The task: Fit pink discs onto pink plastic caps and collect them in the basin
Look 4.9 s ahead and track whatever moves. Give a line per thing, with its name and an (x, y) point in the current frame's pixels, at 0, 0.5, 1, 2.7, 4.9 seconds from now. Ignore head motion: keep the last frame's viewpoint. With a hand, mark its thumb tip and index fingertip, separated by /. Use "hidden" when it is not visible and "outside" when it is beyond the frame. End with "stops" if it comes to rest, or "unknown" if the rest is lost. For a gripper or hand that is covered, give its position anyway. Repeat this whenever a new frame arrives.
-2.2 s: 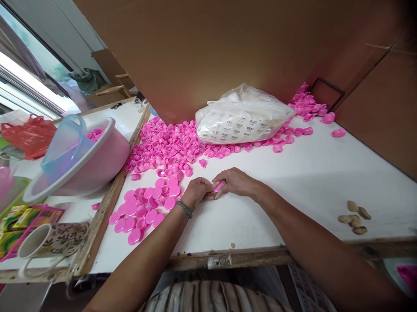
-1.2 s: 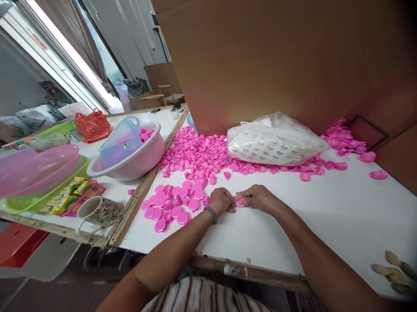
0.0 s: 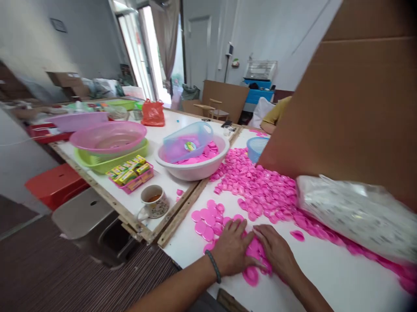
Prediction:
translucent blue plastic scoop: (188, 142) (188, 142) (185, 136) hidden (303, 268)
bunch of pink caps with discs: (231, 238) (228, 236) (228, 236) (237, 243) (280, 263)
left hand: (263, 270)/(255, 231) (174, 177)/(173, 172) (197, 150)/(193, 150) (228, 269)/(227, 221) (241, 211)/(236, 198)

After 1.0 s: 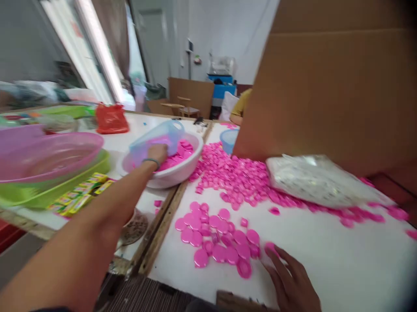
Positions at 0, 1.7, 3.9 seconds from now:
translucent blue plastic scoop: (155, 141) hidden (288, 246)
bunch of pink caps with discs: (218, 238) (228, 241) (268, 248)
left hand: (170, 154)/(167, 155) (224, 272)/(214, 221) (226, 207)/(220, 195)

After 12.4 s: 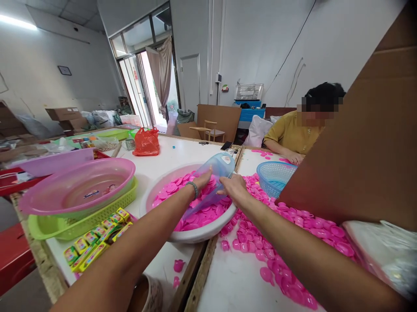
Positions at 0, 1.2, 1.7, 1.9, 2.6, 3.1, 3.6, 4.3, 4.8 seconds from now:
translucent blue plastic scoop: (214, 178) (213, 179) (220, 182) (217, 199) hidden hidden hidden hidden hidden
bunch of flat pink discs: (205, 189) (200, 179) (210, 177) (207, 184) outside hidden hidden outside outside
right hand: (222, 179)/(222, 181) (236, 180)/(237, 177) (256, 192)/(260, 190) (296, 233)/(305, 233) unknown

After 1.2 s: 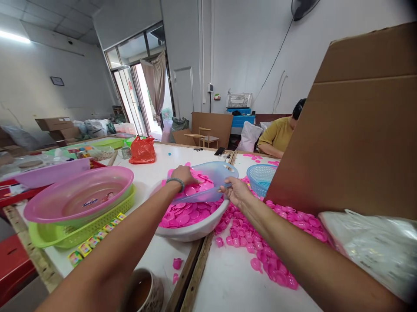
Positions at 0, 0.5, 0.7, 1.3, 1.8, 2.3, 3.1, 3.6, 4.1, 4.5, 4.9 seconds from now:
translucent blue plastic scoop: (207, 182) (212, 183) (208, 196) hidden hidden hidden hidden outside (250, 202) (192, 198) (192, 198)
bunch of flat pink discs: (195, 184) (204, 180) (200, 186) outside outside outside outside stops
left hand: (203, 184)/(190, 175) (218, 184)/(210, 171) unknown
right hand: (226, 181)/(227, 179) (241, 190)/(244, 187) (270, 218)/(275, 217) unknown

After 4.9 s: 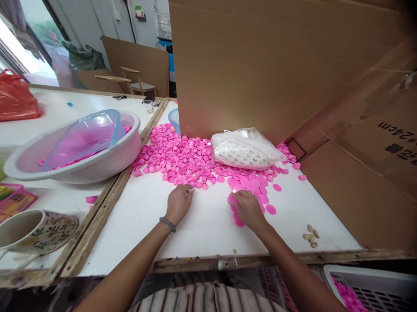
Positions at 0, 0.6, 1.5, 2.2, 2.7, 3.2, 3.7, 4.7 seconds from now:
flat pink disc: hidden (221, 206) (194, 212) (194, 212) (190, 212) (191, 215) (194, 214) (188, 218)
small pink plastic cap: hidden (199, 201) (183, 204) (187, 208) (190, 210) (191, 212) (194, 212) (189, 215)
left hand: (193, 190)/(194, 190) (203, 203)/(200, 203) (186, 208)/(185, 206) (196, 218)/(193, 197) (194, 215)/(193, 197) (195, 218)/(194, 201) (195, 219)/(193, 205) (189, 214)/(182, 208)
right hand: (233, 199)/(231, 197) (229, 205)/(224, 201) (200, 205)/(195, 201) (202, 209)/(197, 212) (202, 218)/(189, 210) (201, 214)/(192, 211) (199, 212)/(194, 210) (189, 219)/(190, 220)

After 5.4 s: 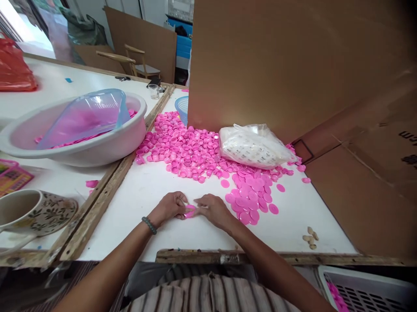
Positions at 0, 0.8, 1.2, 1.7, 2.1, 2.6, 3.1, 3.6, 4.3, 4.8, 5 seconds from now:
flat pink disc: (190, 212) (164, 202) (151, 197) (151, 197) (151, 197) (151, 197) (151, 197) (151, 197) (151, 197) hidden hidden
small pink plastic cap: (190, 208) (165, 198) (152, 193) (152, 193) (152, 193) (152, 193) (152, 193) (152, 193) (152, 193) hidden hidden
flat pink disc: hidden (200, 199) (199, 198) (197, 198) (197, 198) (196, 198) (197, 200) (192, 202) (190, 204) (175, 209) (169, 205)
small pink plastic cap: hidden (204, 182) (210, 195) (208, 196) (207, 195) (195, 196) (196, 199) (191, 199) (190, 202) (175, 209) (169, 205)
left hand: (193, 211)/(186, 203) (180, 196)/(179, 191) (202, 201)/(201, 195) (199, 202)/(199, 192) (198, 203)/(196, 188) (197, 201)/(196, 187) (196, 202)/(194, 195) (194, 201)/(186, 198) (192, 205)/(186, 200) (177, 204)/(170, 199) (177, 204)/(166, 191)
right hand: (197, 208)/(198, 203) (204, 182)/(203, 179) (212, 196)/(209, 194) (208, 198)/(205, 189) (207, 198)/(206, 199) (202, 200)/(195, 200) (201, 195)/(196, 197) (196, 201)/(193, 205) (191, 205)/(196, 208) (218, 202)/(216, 195) (215, 199)/(213, 201)

